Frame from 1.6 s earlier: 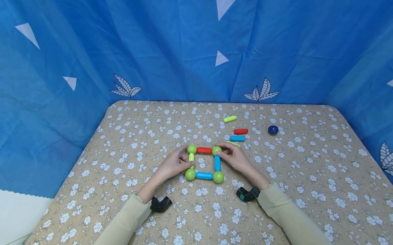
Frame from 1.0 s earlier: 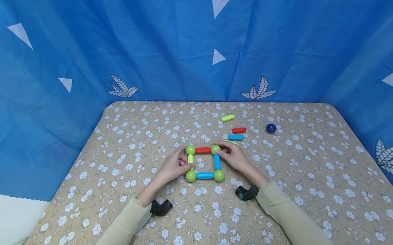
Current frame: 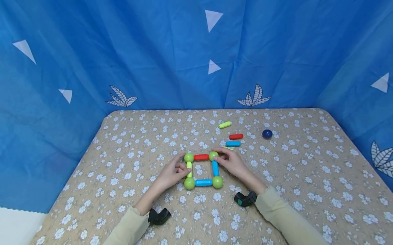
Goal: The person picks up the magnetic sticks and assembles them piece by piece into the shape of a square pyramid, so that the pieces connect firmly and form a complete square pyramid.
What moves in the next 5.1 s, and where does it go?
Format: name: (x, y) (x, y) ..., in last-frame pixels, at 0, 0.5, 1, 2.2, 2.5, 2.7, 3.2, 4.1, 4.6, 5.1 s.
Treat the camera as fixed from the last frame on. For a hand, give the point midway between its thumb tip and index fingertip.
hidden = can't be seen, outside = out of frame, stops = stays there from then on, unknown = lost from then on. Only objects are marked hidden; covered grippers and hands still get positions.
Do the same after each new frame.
yellow-green magnetic stick: (229, 148) (228, 149) (228, 150) (199, 163) (191, 171) (190, 173) (189, 174) (190, 176) (190, 177) (195, 178)
right hand: (212, 155) (216, 153) (228, 150) (196, 165) (189, 174) (188, 176) (187, 177) (216, 182) (214, 185) (219, 171)

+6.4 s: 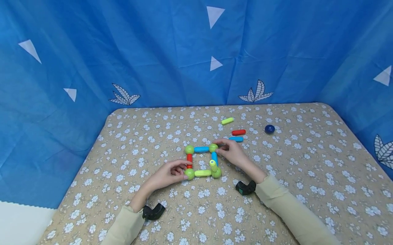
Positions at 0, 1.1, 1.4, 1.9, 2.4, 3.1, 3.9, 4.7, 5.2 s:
blue magnetic stick: (236, 139) (236, 143) (236, 141) (233, 140) (219, 138) (189, 161) (188, 168) (188, 165) (189, 164)
left hand: (189, 172) (189, 161) stops
right hand: (214, 147) (233, 142) (233, 141) (231, 137) (219, 133) (187, 159) (183, 167) (184, 164) (185, 162)

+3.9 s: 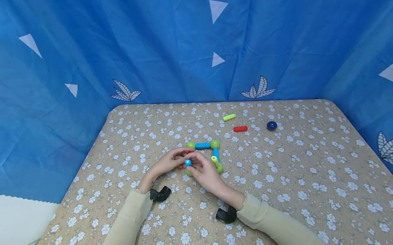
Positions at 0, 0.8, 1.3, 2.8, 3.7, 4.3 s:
yellow-green magnetic stick: (216, 161) (216, 161) (216, 161) (216, 160) (215, 143) (215, 143)
blue magnetic stick: (189, 164) (189, 161) (190, 160) (190, 165) (217, 166) (217, 165)
left hand: (190, 155) (189, 155) (189, 156) (189, 149) (192, 169) (192, 168)
right hand: (184, 164) (185, 160) (186, 159) (218, 167) (217, 145) (228, 134)

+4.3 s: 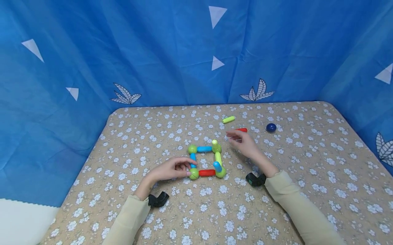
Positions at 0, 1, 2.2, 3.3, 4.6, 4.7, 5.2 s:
red magnetic stick: (241, 130) (239, 131) (210, 148) (196, 167) stops
left hand: (192, 170) (193, 171) (193, 171) (193, 172) (192, 169) (190, 167) (194, 148)
right hand: (228, 136) (239, 130) (208, 144) (192, 169) (219, 167) (218, 169) (219, 173)

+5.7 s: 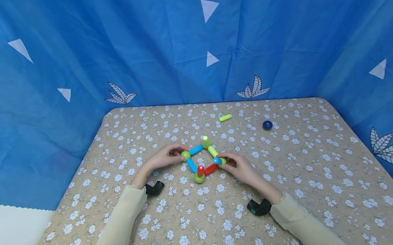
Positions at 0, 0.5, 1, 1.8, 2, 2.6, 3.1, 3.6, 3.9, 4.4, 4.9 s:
yellow-green magnetic stick: (206, 141) (196, 144) (193, 145) stops
blue magnetic stick: (218, 161) (221, 149) (218, 143) stops
red magnetic stick: (200, 171) (220, 166) (223, 160) stops
yellow-green magnetic stick: (225, 118) (225, 118) (225, 118) (226, 118) (225, 119) (225, 117) (225, 113) (197, 155) (193, 164) stops
left hand: (186, 156) (194, 167) (195, 164) stops
right hand: (219, 163) (219, 147) (218, 142) (223, 119) (225, 120) (226, 115) (224, 109) (194, 153) (190, 164) (190, 163) unknown

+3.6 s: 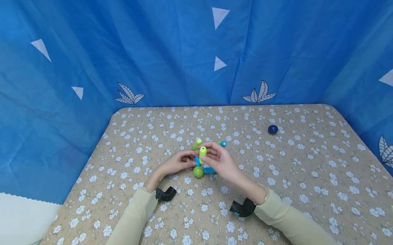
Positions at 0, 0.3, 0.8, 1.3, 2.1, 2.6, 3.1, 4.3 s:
blue magnetic stick: (223, 144) (223, 144) (223, 144) (223, 144) (223, 144) (223, 144) (220, 145) (215, 145)
red magnetic stick: (226, 161) (226, 161) (226, 161) (226, 161) (218, 158) stops
yellow-green magnetic stick: (203, 155) (198, 164) (199, 163) (199, 164) (200, 160) stops
right hand: (200, 153) (195, 164) (195, 163) unknown

